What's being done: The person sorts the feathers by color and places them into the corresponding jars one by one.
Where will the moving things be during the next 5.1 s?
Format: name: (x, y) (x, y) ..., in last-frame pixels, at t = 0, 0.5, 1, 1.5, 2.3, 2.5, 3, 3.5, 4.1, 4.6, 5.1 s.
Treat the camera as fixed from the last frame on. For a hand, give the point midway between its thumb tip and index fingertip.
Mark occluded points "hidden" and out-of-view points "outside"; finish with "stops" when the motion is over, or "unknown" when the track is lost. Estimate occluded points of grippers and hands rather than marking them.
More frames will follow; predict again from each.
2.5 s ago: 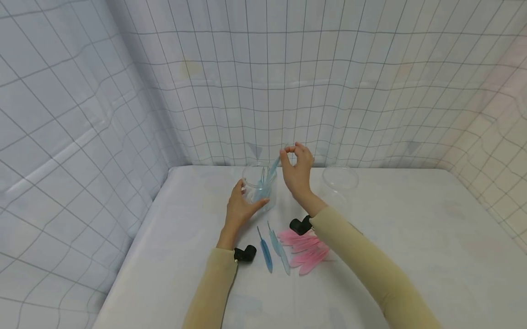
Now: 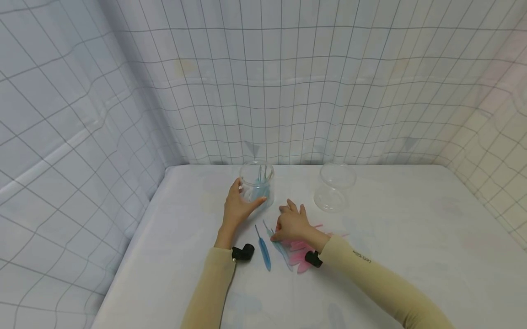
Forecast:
light blue feather: (282, 250) (282, 248) (282, 246) (278, 237) (273, 174) (270, 168) (264, 183) (261, 188) hidden hidden hidden
right hand: (268, 238) (267, 239) (266, 236) (267, 218) (276, 161) (272, 156) (263, 166) (263, 185) (257, 227) (261, 230) (264, 235)

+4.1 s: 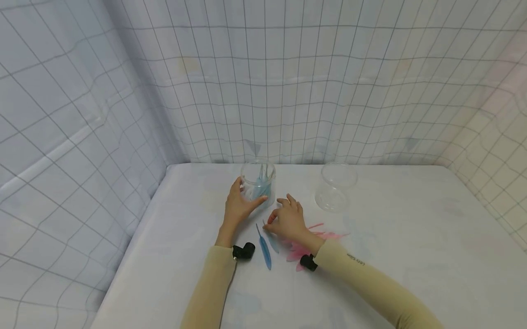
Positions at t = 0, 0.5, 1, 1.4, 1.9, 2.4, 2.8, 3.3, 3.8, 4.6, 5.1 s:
light blue feather: (272, 240) (271, 234) (274, 234) (275, 234) (273, 224) (267, 178) (263, 181) (263, 187) hidden hidden hidden
darker blue feather: (264, 249) (264, 249) (264, 249) (264, 249) (264, 249) (264, 249) (264, 249) (264, 249) (264, 249) (272, 246) (279, 244)
right hand: (258, 225) (262, 229) (265, 233) (266, 234) (265, 208) (266, 165) (261, 169) (264, 183) (257, 220) (256, 234) (260, 235)

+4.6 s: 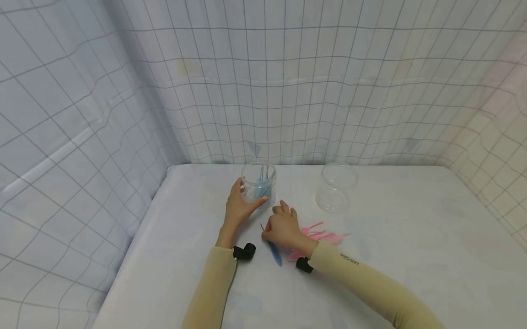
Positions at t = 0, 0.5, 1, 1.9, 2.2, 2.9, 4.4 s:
darker blue feather: (273, 248) (280, 245) (279, 243) (272, 182) (271, 167) (264, 187) (264, 190)
right hand: (257, 235) (260, 236) (258, 233) (270, 167) (271, 154) (261, 165) (310, 159)

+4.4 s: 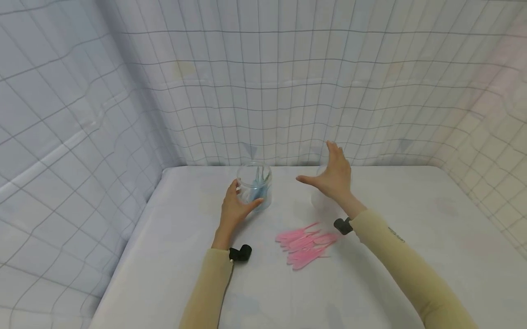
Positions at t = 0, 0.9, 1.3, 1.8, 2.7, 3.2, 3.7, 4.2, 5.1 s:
pink feather: (293, 234) (293, 234) (293, 234) (293, 234) (293, 234) (293, 234) (295, 234) (296, 234) (295, 222)
left hand: (242, 189) (242, 188) (242, 188) (242, 188) (239, 182) (279, 190) (299, 225) (300, 227) (299, 213)
right hand: (304, 160) (327, 175) (326, 179) stops

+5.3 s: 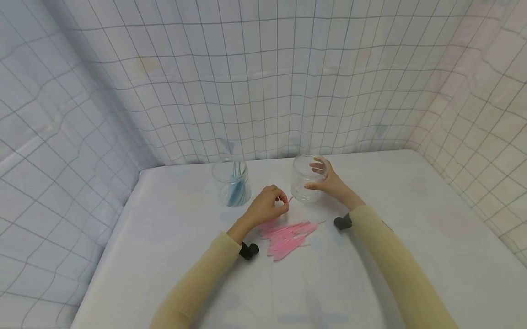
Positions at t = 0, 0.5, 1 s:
pink feather: (275, 216) (289, 211) (300, 167)
left hand: (278, 205) (283, 194) (279, 157)

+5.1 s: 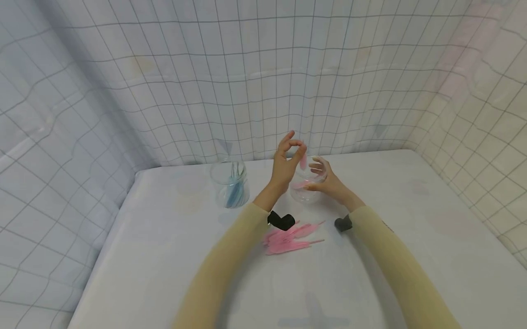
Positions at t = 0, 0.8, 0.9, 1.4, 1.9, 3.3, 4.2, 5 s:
pink feather: (303, 159) (300, 185) (300, 185) (300, 185) (300, 185) hidden hidden hidden
pink feather: hidden (280, 234) (280, 234) (280, 234) (278, 233) (291, 187) (300, 165) (300, 186)
left hand: (296, 148) (289, 180) (287, 187) (285, 221) (283, 226) (290, 172) (292, 154) (282, 212)

